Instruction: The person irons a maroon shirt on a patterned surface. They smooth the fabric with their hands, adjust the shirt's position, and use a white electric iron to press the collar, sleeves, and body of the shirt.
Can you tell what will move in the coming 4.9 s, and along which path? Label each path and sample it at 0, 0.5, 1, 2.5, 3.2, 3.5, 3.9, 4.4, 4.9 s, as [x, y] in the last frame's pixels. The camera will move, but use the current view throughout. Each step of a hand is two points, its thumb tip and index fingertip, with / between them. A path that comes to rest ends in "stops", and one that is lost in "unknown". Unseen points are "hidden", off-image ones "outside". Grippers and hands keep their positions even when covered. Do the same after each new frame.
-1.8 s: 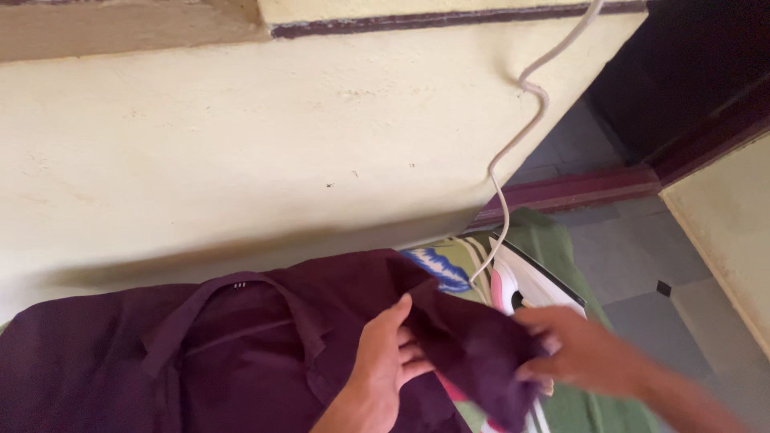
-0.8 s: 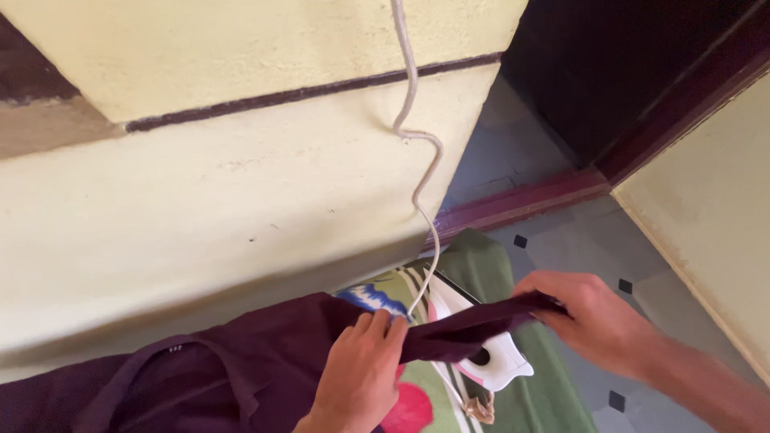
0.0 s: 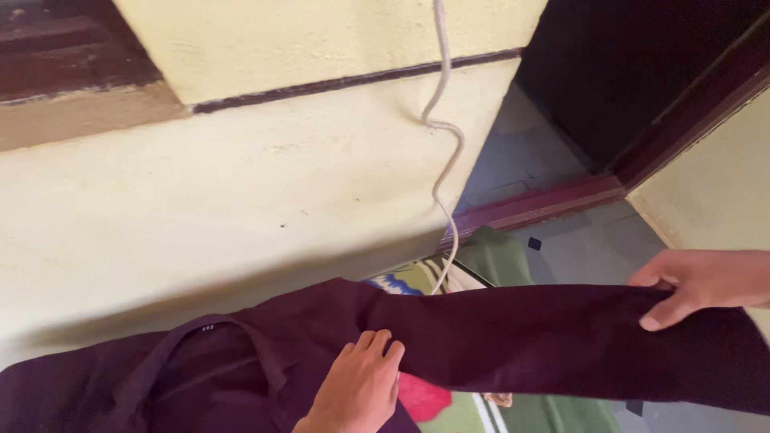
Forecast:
maroon shirt: [235, 387] [305, 369] [316, 384] [273, 402] [322, 358] [286, 365] [251, 405] outside outside
white and pink electric iron: [463, 279] [463, 279] [463, 279] [556, 310] [673, 242] [604, 288] [553, 360] [514, 381] [510, 409]
left hand: [393, 376]/[396, 351] [539, 340]/[527, 287] [507, 370]/[516, 355] [432, 350]/[430, 349] [506, 332]/[498, 311] [452, 372]/[447, 355] [377, 385]/[376, 378] outside outside
right hand: [646, 329]/[615, 320] [672, 309]/[652, 300] [566, 301]/[551, 315] [541, 281]/[553, 294] [644, 248]/[648, 237] [583, 316]/[578, 288] [520, 383]/[525, 344] [469, 416]/[495, 370] outside/[452, 415]

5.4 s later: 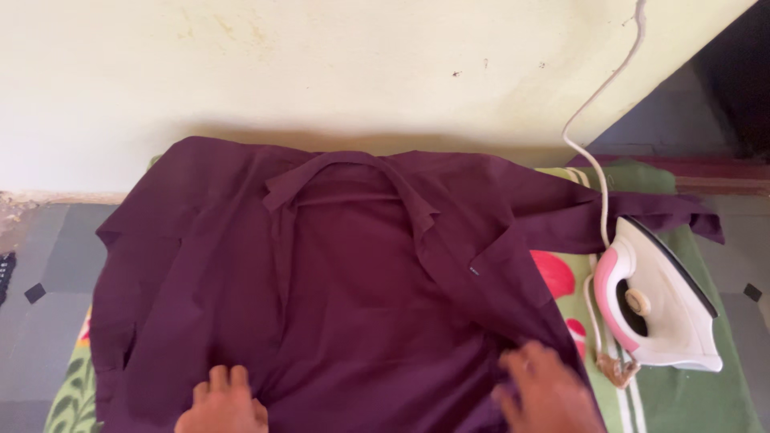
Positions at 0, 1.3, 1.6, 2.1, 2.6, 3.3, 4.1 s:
maroon shirt: [349, 295] [345, 327] [335, 326] [328, 316] [335, 310] [331, 337] [346, 338]
left hand: [251, 404]/[236, 369] [170, 416]/[145, 413] [170, 414]/[145, 413] [172, 394]/[138, 396] [177, 402]/[159, 408] outside [204, 415]/[166, 403]
right hand: [503, 394]/[505, 354] [517, 421]/[531, 404] [504, 415]/[524, 417] [498, 390]/[513, 386] [492, 392]/[506, 389] [537, 412]/[538, 399] [523, 394]/[538, 382]

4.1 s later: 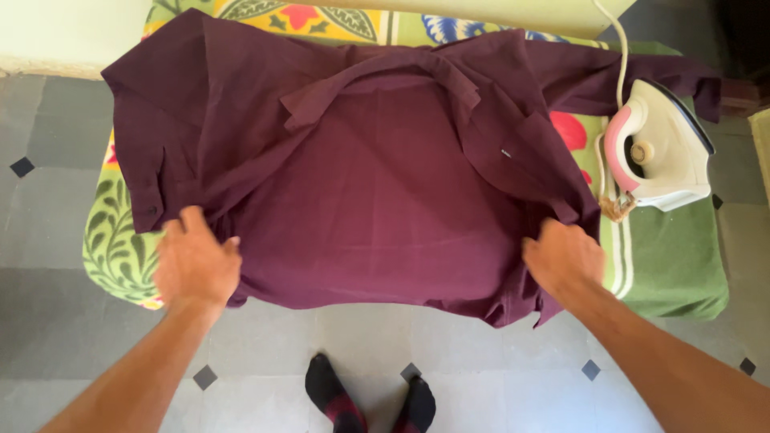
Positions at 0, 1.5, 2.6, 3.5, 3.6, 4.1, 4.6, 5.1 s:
maroon shirt: [373, 180] [373, 207] [388, 221] [392, 149] [390, 151] [384, 164] [390, 165] [386, 198]
left hand: [235, 240]/[197, 224] [217, 237]/[205, 242] [365, 178]/[352, 166] [338, 79]/[327, 89] [337, 73]/[327, 78] [328, 104]/[318, 97] [303, 178]/[290, 140] [231, 269]/[171, 231]
right hand: [530, 243]/[543, 237] [539, 241]/[546, 237] [441, 168]/[446, 147] [455, 59]/[472, 69] [458, 71]/[472, 84] [456, 92]/[467, 91] [494, 177]/[502, 147] [545, 246]/[570, 216]

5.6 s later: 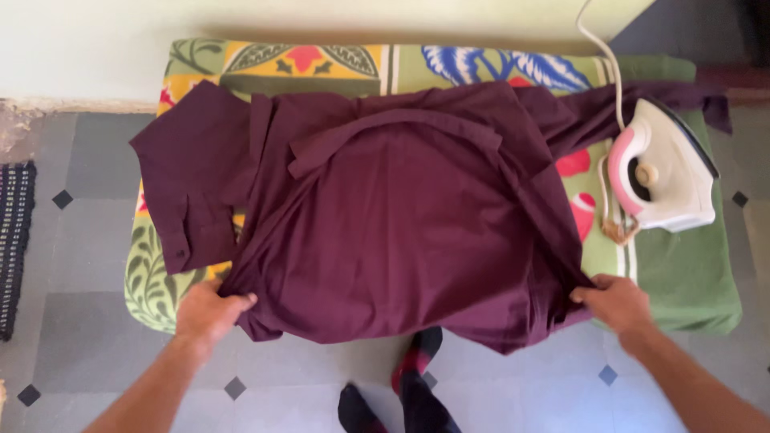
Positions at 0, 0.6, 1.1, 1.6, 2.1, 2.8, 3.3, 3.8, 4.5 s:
maroon shirt: [391, 216] [400, 232] [405, 234] [404, 199] [407, 186] [399, 172] [397, 176] [396, 157] [393, 211]
left hand: [252, 298]/[233, 292] [218, 309]/[207, 314] [213, 332]/[187, 303] [378, 228]/[376, 190] [360, 189]/[339, 155] [325, 133]/[316, 100] [318, 141]/[309, 147] [324, 79]/[314, 75] [250, 255]/[222, 264]
right hand: [575, 295]/[589, 290] [654, 299]/[651, 289] [621, 310]/[663, 278] [450, 211]/[453, 182] [478, 185]/[478, 156] [474, 124]/[474, 92] [499, 155]/[491, 153] [476, 82]/[486, 73] [536, 230]/[574, 197]

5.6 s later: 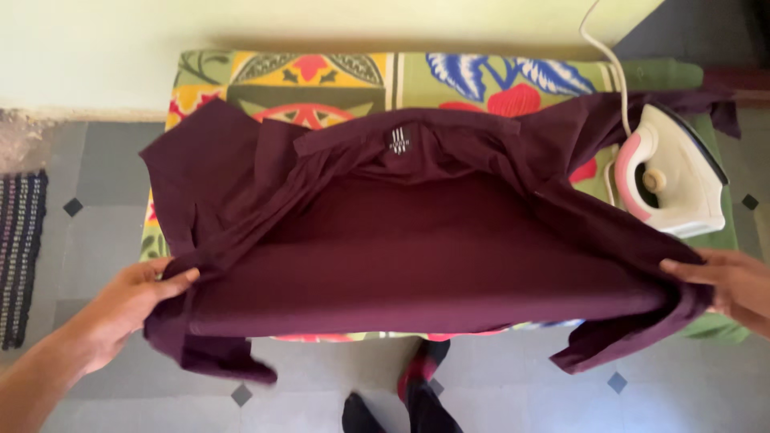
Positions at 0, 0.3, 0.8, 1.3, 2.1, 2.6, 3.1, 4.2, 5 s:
maroon shirt: [409, 235] [411, 221] [398, 181] [404, 185] [395, 135] [394, 132] [393, 174] [395, 120] [387, 127]
left hand: [193, 274]/[201, 275] [210, 213]/[199, 215] [369, 203]/[364, 163] [378, 164]/[368, 162] [344, 115]/[349, 56] [369, 140]/[346, 90] [322, 206]/[305, 170] [365, 114]/[338, 80] [335, 110]/[314, 103]
right hand: [666, 264]/[661, 272] [658, 208]/[672, 199] [503, 189]/[479, 155] [459, 175]/[461, 167] [458, 103]/[490, 61] [454, 130]/[476, 91] [490, 193]/[513, 140] [443, 102]/[465, 50] [449, 109]/[468, 79]

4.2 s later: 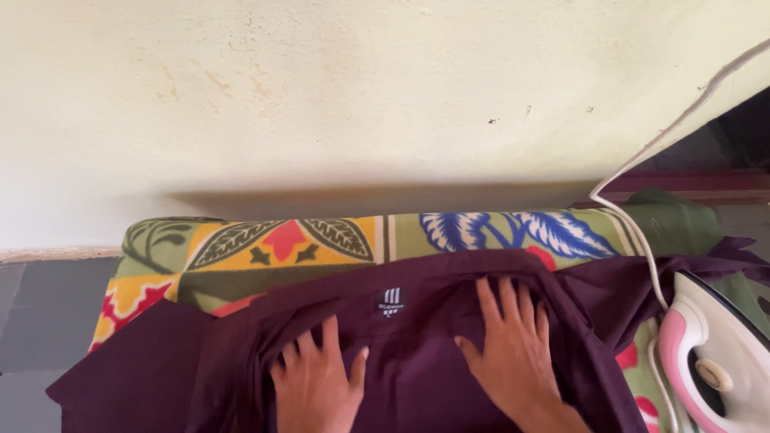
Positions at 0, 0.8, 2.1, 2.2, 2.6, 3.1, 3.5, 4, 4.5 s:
maroon shirt: [403, 367] [392, 357] [413, 432] [413, 431] [411, 406] [403, 358] [396, 339] stops
left hand: [363, 352]/[326, 305] [324, 331]/[296, 314] outside outside outside [390, 334]/[362, 286] [358, 314]/[336, 271] [321, 313]/[297, 288] [318, 319]/[284, 278]
right hand: [462, 334]/[484, 269] [468, 333]/[487, 291] outside outside outside/[500, 417] [434, 309]/[450, 273] [443, 292]/[460, 257] [475, 294]/[500, 269] [484, 289]/[504, 293]

